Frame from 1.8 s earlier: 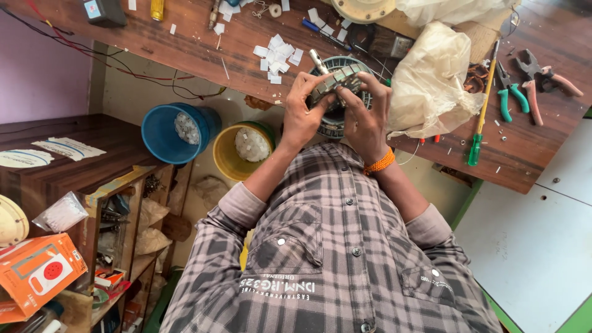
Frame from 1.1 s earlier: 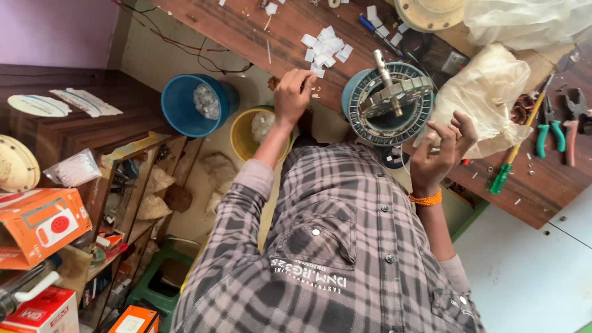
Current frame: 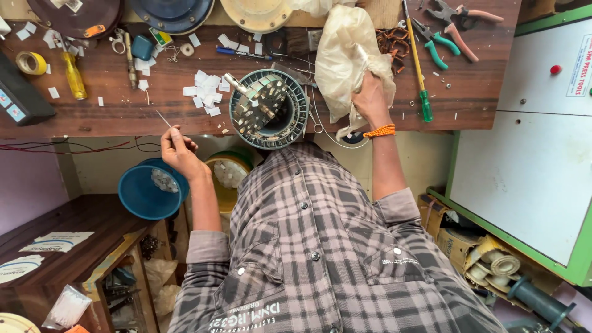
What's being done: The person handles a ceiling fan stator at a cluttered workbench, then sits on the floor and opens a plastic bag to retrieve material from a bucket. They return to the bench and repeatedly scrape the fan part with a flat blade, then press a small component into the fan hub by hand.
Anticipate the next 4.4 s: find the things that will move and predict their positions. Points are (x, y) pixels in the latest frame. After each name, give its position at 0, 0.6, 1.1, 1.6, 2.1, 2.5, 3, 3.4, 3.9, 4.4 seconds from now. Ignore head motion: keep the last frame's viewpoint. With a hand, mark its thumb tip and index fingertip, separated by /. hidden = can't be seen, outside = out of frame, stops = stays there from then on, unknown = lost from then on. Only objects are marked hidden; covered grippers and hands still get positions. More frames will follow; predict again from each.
small white insulation paper piece: hidden hidden hidden (387, 87) (343, 123) (317, 141) (310, 137) (300, 146) (293, 158) (286, 155)
left hand: (172, 130)/(179, 128) (147, 122)/(156, 118) (134, 126)/(143, 121) (134, 122)/(149, 122) (321, 156)/(324, 134) (316, 146)/(318, 133) (306, 139)/(305, 121) (300, 159)/(295, 143) (294, 175)/(290, 158) (288, 164)/(280, 155)
right hand: (347, 85)/(359, 68) (365, 89)/(372, 80) (372, 81)/(377, 72) (389, 92)/(388, 80) (350, 123)/(347, 116) (322, 142)/(325, 138) (317, 139)/(315, 131) (308, 144)/(302, 135) (301, 156)/(302, 149) (290, 165)/(291, 150)

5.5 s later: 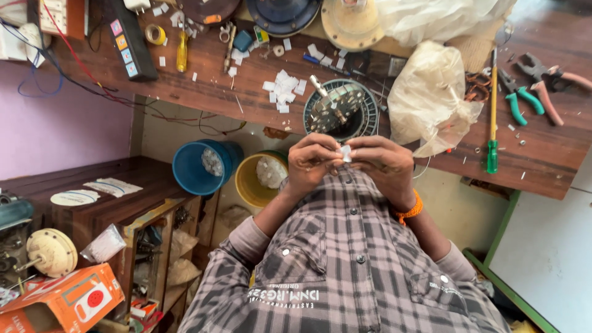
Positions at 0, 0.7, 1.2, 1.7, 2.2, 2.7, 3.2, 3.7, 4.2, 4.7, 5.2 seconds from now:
small white insulation paper piece: (346, 153) (353, 144) (346, 138) (358, 145) (360, 136) (349, 126) (335, 117) (335, 120) (335, 117) (334, 116) hidden
left hand: (341, 160)/(340, 155) (349, 154)/(348, 150) (345, 141)/(338, 140) (351, 145)/(349, 148) (329, 133)/(328, 128) (327, 121)/(322, 99) (325, 132)/(321, 104) (329, 133)/(322, 105) (329, 136)/(325, 104) (331, 131)/(326, 107) (332, 129)/(296, 92)
right hand: (348, 164)/(351, 149) (357, 140)/(355, 135) (353, 144)/(351, 136) (356, 153)/(360, 148) (363, 144)/(367, 142) (352, 132)/(356, 131) (333, 121)/(339, 122) (339, 124)/(346, 115) (338, 119)/(341, 113) (341, 119)/(345, 110) (342, 117)/(345, 109)

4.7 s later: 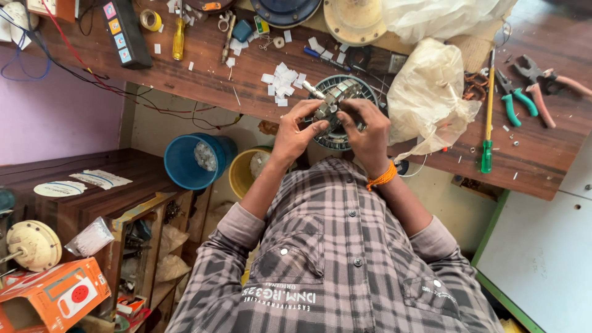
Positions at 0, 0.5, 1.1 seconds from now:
left hand: (329, 124)/(324, 100) (329, 122)/(294, 83) (334, 118)/(302, 83)

